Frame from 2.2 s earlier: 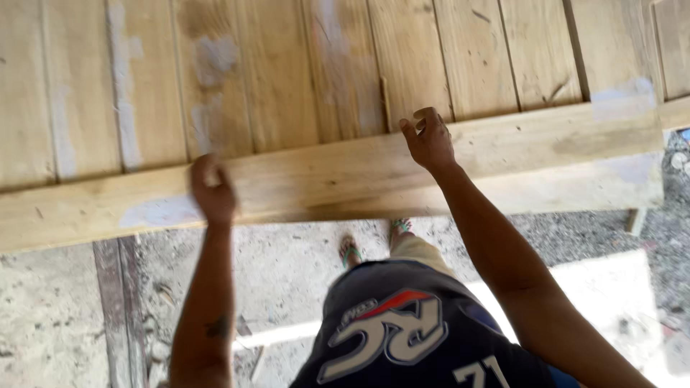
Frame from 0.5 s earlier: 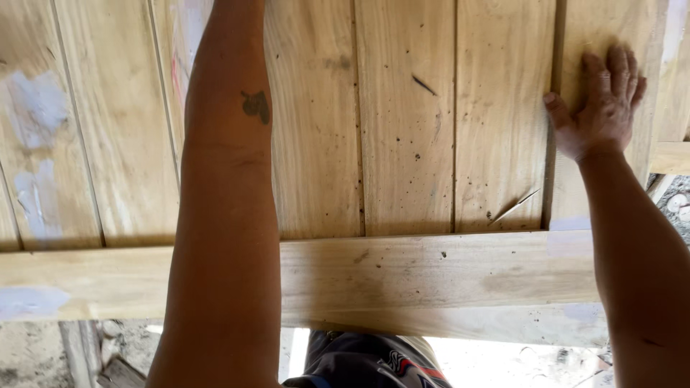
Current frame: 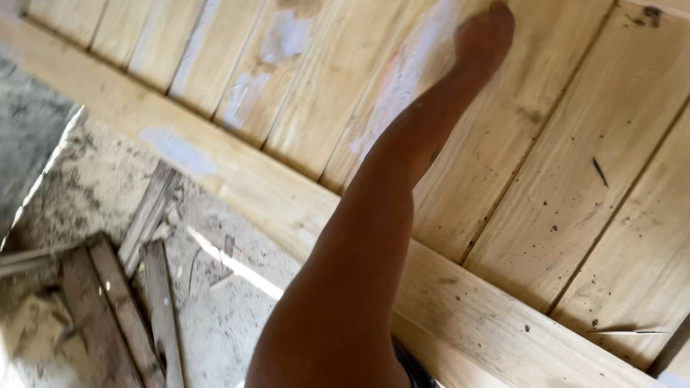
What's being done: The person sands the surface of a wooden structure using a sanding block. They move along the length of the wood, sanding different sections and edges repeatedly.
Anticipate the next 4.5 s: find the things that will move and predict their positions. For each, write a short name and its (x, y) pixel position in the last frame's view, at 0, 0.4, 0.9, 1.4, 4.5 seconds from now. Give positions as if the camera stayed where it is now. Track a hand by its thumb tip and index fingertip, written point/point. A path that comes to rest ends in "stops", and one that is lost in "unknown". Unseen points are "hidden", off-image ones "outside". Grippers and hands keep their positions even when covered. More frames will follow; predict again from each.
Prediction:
left hand: (483, 52)/(477, 41) (412, 160)/(410, 145) (498, 42)/(489, 38) (433, 118)/(425, 111) unknown

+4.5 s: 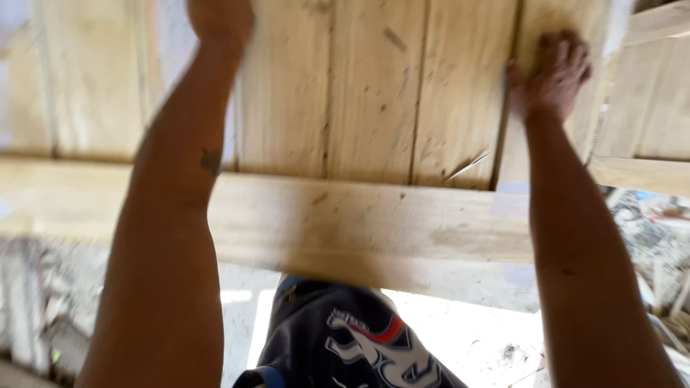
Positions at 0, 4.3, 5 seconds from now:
right hand: (512, 67)/(548, 38) (517, 73)/(557, 49) (518, 73)/(560, 49)

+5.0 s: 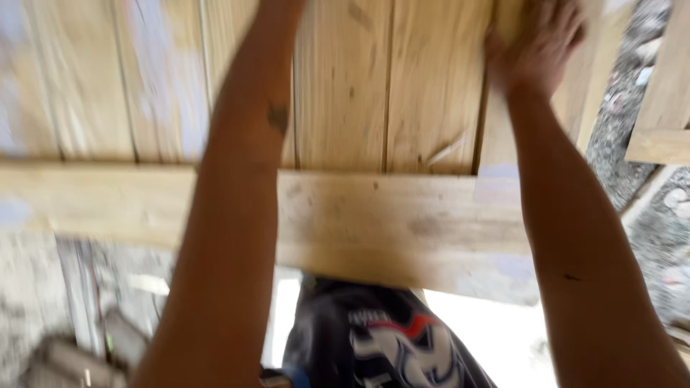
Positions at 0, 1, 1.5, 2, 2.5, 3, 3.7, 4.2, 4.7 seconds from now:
dark red folded sandpaper: hidden hidden (299, 99) (298, 82) (296, 65) hidden hidden hidden hidden
right hand: (483, 40)/(529, 5) (483, 40)/(530, 5) (489, 44)/(524, 6) (488, 46)/(535, 9) (482, 45)/(525, 8) (489, 37)/outside (497, 50)/(523, 21) (501, 22)/(522, 3) (517, 16)/outside

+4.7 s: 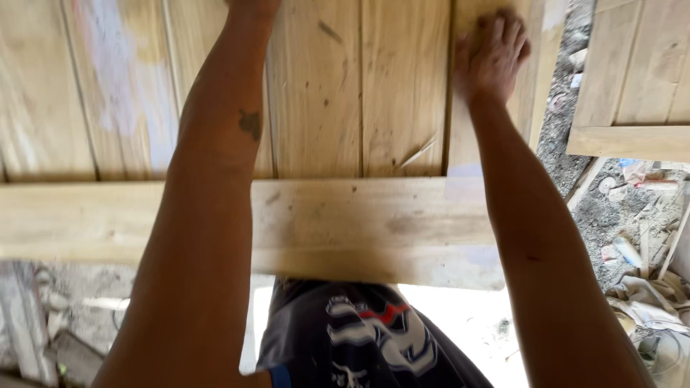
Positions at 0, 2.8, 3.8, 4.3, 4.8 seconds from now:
dark red folded sandpaper: hidden hidden (353, 203) (370, 89) (374, 57)
thin pale wooden sanding block: hidden (266, 100) (363, 190) (374, 82) (413, 85)
left hand: (272, 1)/outside (270, 29)/(258, 35) (235, 221)/(228, 190) (116, 193)/(97, 179) (107, 195)/(102, 180)
right hand: (470, 40)/(497, 20) (461, 51)/(494, 28) (354, 195)/(365, 207) (365, 96)/(380, 96) (375, 72)/(389, 64)

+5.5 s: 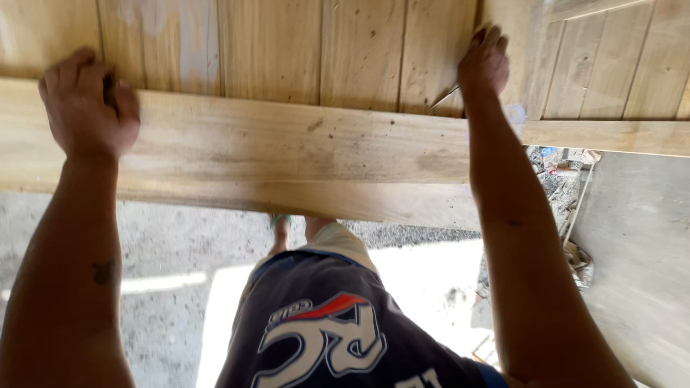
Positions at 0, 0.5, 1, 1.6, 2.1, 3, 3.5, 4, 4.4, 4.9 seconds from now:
dark red folded sandpaper: (479, 37) (452, 113) (421, 200) (457, 296) (557, 297) (654, 198) (557, 220) (521, 158) (496, 149) (577, 59)
thin pale wooden sanding block: (487, 30) (464, 109) (438, 199) (466, 296) (579, 335) (595, 224) (586, 152) (655, 80) outside outside
left hand: (109, 101)/(110, 90) (112, 88)/(107, 79) (119, 73)/(110, 66) (455, 284)/(449, 281) (565, 296)/(554, 290) (644, 202)/(649, 194) (554, 226)/(548, 214) (511, 155)/(519, 145) (483, 157)/(484, 137) (577, 67)/(557, 51)
right hand: (477, 39)/(493, 28) (481, 34)/(496, 24) (434, 187)/(430, 177) (492, 299)/(488, 285) (598, 346)/(593, 337) (615, 226)/(612, 214) (618, 144)/(604, 125) (683, 76)/outside outside outside

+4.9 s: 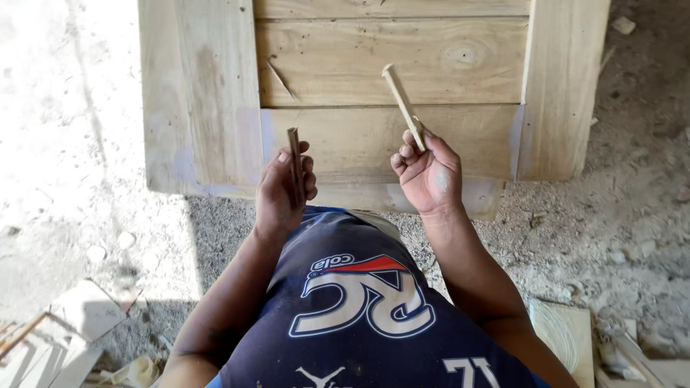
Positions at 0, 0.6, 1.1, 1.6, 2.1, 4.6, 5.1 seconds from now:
dark red folded sandpaper: (295, 166) (364, 166) (323, 187) (314, 203) (340, 210) hidden (537, 32)
thin pale wooden sanding block: (404, 108) (400, 165) (355, 186) (344, 203) (352, 202) (420, 102) (567, 23)
left hand: (282, 158)/(303, 148) (352, 155)/(363, 151) (308, 181)/(324, 175) (298, 194)/(315, 196) (335, 199)/(345, 198) unknown
right hand: (429, 134)/(418, 133) (398, 188)/(401, 164) (354, 208)/(356, 183) (344, 225)/(352, 199) (338, 233)/(346, 208) (439, 98)/(430, 94) (547, 38)/(544, 36)

